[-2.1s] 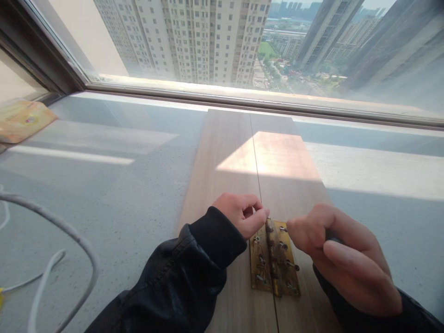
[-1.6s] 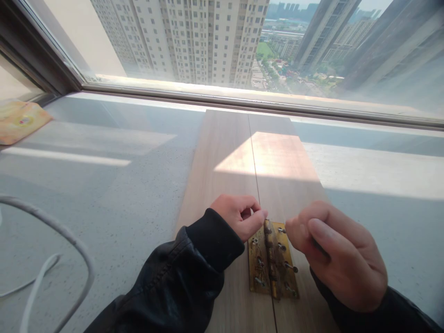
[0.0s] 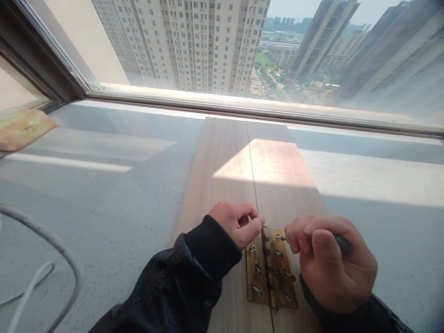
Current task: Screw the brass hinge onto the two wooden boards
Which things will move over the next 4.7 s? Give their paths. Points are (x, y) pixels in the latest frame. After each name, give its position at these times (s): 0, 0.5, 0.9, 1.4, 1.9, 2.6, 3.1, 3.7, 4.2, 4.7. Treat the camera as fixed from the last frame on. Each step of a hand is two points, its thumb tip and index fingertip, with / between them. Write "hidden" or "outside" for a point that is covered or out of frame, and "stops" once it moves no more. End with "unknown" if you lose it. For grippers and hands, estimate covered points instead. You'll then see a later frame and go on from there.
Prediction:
black-handled screwdriver: (325, 242) (316, 242) (311, 242) (308, 235) (311, 232) (313, 233) (314, 239) stops
left hand: (262, 220)/(255, 230) (262, 221)/(255, 230) (263, 221)/(256, 230) (262, 220)/(255, 230) (262, 220)/(256, 230) (262, 221)/(256, 231) (263, 220)/(256, 230) (292, 271)/(287, 256) (278, 241)/(270, 241) (280, 247)/(277, 239)
right hand: (322, 234)/(310, 243) (312, 235)/(317, 262) (325, 235)/(315, 235) (322, 237)/(302, 227) (346, 229)/(304, 227) (346, 233)/(304, 244) (335, 243)/(305, 234) (330, 224)/(302, 245) (334, 239)/(305, 228) unknown

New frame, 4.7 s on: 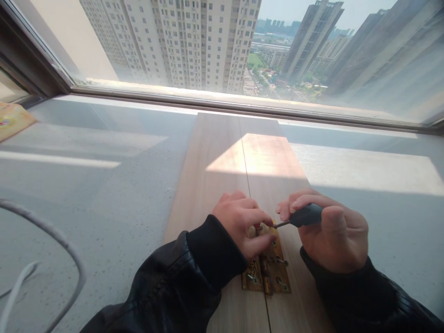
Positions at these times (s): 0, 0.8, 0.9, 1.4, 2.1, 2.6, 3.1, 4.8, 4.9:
black-handled screwdriver: (303, 220) (303, 218) (303, 217) (297, 226) (305, 213) (306, 221) (312, 223) (296, 222) (299, 225)
left hand: (272, 234)/(269, 227) (275, 248)/(271, 238) (276, 249)/(272, 239) (274, 244)/(270, 236) (275, 240)/(269, 235) (271, 232)/(266, 232) (270, 229)/(264, 230) (266, 221)/(261, 226) (265, 221)/(261, 227)

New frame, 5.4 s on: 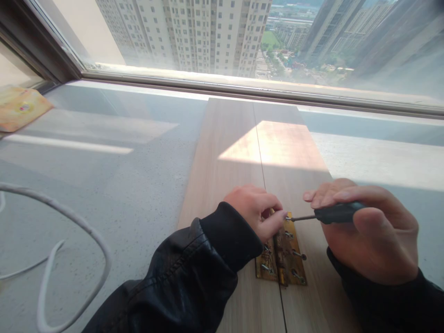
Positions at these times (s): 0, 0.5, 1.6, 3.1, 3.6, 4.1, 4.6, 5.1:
black-handled screwdriver: (331, 214) (334, 217) (336, 214) (335, 218) (336, 221) (337, 223) (336, 215) (345, 221)
right hand: (367, 217)/(341, 204) (378, 213)/(329, 214) (383, 206)/(341, 206) (374, 219)/(340, 209) (385, 203)/(326, 225) (381, 228)/(335, 217) (398, 218)/(339, 207) (426, 205)/(338, 222)

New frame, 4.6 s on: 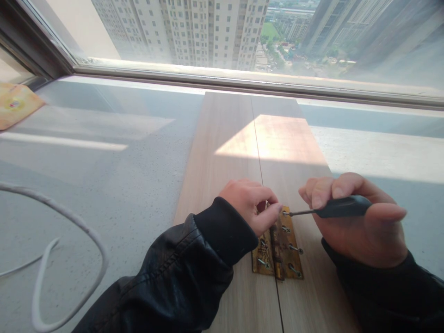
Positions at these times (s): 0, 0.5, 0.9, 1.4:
black-handled screwdriver: (334, 208) (342, 213) (338, 207) (336, 215)
right hand: (399, 209)/(336, 200) (430, 194)/(335, 215) (381, 214)/(317, 206) (389, 226)/(301, 206)

